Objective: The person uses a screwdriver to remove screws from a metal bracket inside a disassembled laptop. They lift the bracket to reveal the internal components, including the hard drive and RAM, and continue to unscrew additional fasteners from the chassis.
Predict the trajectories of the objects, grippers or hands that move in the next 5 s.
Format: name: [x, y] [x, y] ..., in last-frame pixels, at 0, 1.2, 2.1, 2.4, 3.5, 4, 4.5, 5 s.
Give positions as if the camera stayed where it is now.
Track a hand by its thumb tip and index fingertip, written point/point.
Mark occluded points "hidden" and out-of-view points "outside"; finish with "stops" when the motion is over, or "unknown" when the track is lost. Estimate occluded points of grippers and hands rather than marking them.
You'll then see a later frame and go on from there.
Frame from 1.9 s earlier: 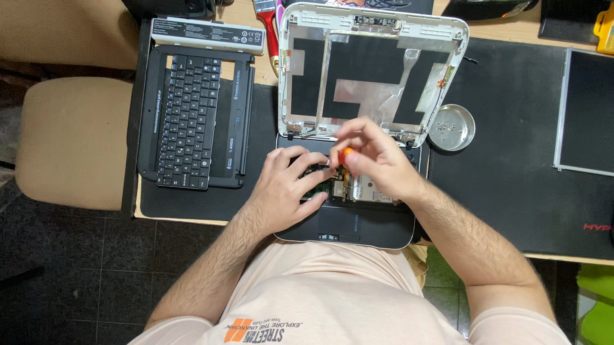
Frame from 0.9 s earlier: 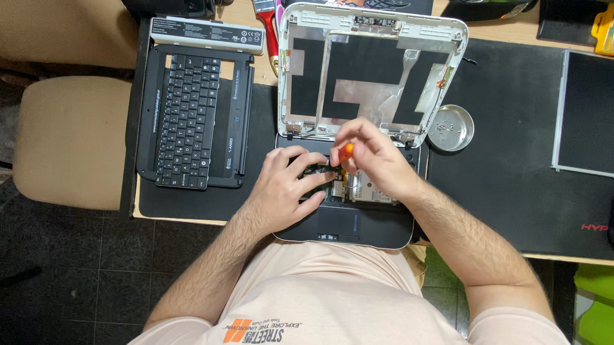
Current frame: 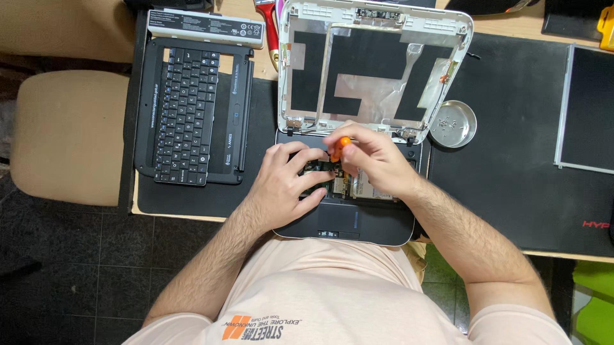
orange and red screwdriver: [341, 148] [343, 149] [403, 138] [498, 110] [457, 126] [398, 141] [364, 150] [360, 156]
left hand: [327, 187]/[330, 177] [326, 187]/[328, 172] [323, 185]/[328, 173] [322, 187]/[327, 173] [324, 185]/[327, 174] [333, 189]/[334, 169] [341, 187]/[338, 172] [339, 187]/[339, 171]
right hand: [343, 146]/[327, 144] [331, 159]/[325, 142] [390, 144]/[392, 131] [466, 120]/[489, 104] [432, 135]/[431, 127] [379, 148]/[391, 130] [353, 154]/[358, 136] [350, 159]/[352, 148]

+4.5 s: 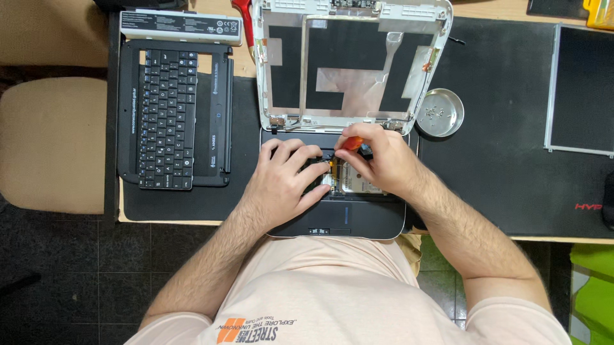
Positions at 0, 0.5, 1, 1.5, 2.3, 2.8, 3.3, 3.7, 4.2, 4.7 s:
right hand: [340, 149]/[344, 131] [338, 154]/[338, 143] [351, 153]/[348, 127] [353, 148]/[353, 137] [366, 135]/[340, 132] [349, 148]/[344, 134] [352, 143]/[356, 128] [347, 149]/[349, 133] stops

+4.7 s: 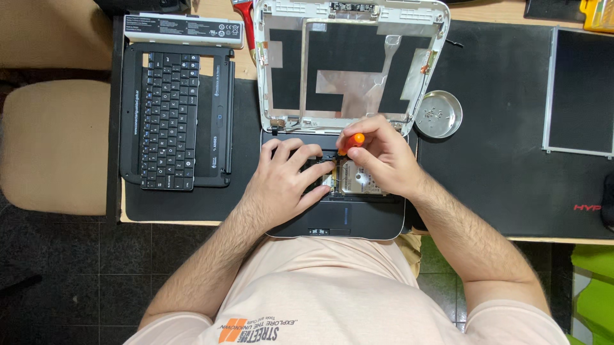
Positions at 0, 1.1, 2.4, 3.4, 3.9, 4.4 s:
right hand: [348, 147]/[345, 132] [359, 141]/[338, 123] [347, 160]/[342, 136] [347, 149]/[341, 129] stops

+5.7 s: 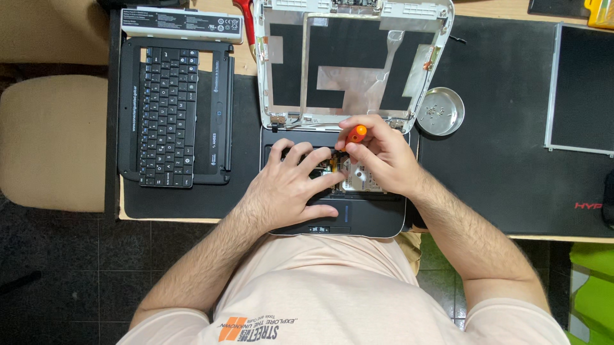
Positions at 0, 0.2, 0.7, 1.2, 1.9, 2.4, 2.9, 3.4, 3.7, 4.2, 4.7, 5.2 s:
orange and red screwdriver: [356, 135] [356, 135] [355, 138] [354, 149] [350, 145] [351, 141] [358, 141] stops
right hand: [349, 144]/[340, 124] [349, 144]/[341, 125] [349, 146]/[340, 129] [345, 157]/[346, 137] [345, 155]/[341, 138] [340, 153]/[338, 117] [344, 150]/[346, 128] [345, 152]/[345, 131] stops

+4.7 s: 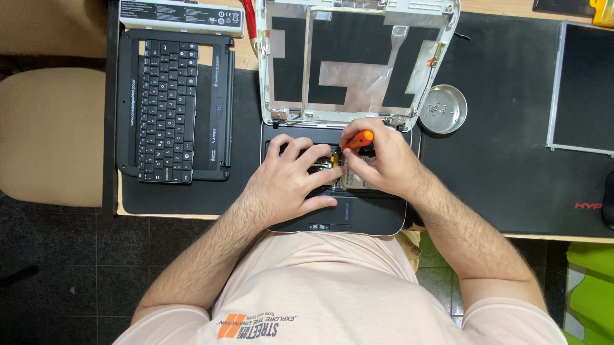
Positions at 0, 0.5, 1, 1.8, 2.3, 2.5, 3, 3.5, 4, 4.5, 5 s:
orange and red screwdriver: [359, 140] [358, 141] [360, 139] [359, 139] [363, 138] [394, 127] [503, 91] [496, 98] [461, 123] [432, 135] [418, 147]
right hand: [346, 149]/[346, 130] [347, 149]/[345, 130] [348, 147]/[347, 128] [346, 148]/[347, 129] [349, 147]/[350, 126] [373, 137]/[379, 114] [478, 90]/[486, 94] [476, 92]/[472, 98] [428, 131]/[446, 121] [411, 141]/[433, 122] [405, 142]/[409, 135]

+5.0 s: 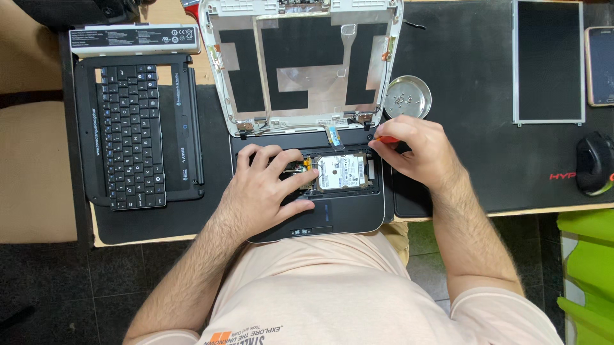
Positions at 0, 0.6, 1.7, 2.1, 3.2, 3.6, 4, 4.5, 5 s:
orange and red screwdriver: [387, 140] [389, 141] [390, 132] [391, 133] [393, 131] [397, 132] [396, 132] [392, 128] [389, 128]
right hand: [374, 136]/[376, 130] [395, 144]/[386, 128] [402, 122]/[387, 123] [405, 120]/[384, 125] [412, 116]/[383, 121] [411, 131]/[393, 123] [395, 137]/[390, 122] [406, 120]/[378, 122] [382, 134]/[386, 118]

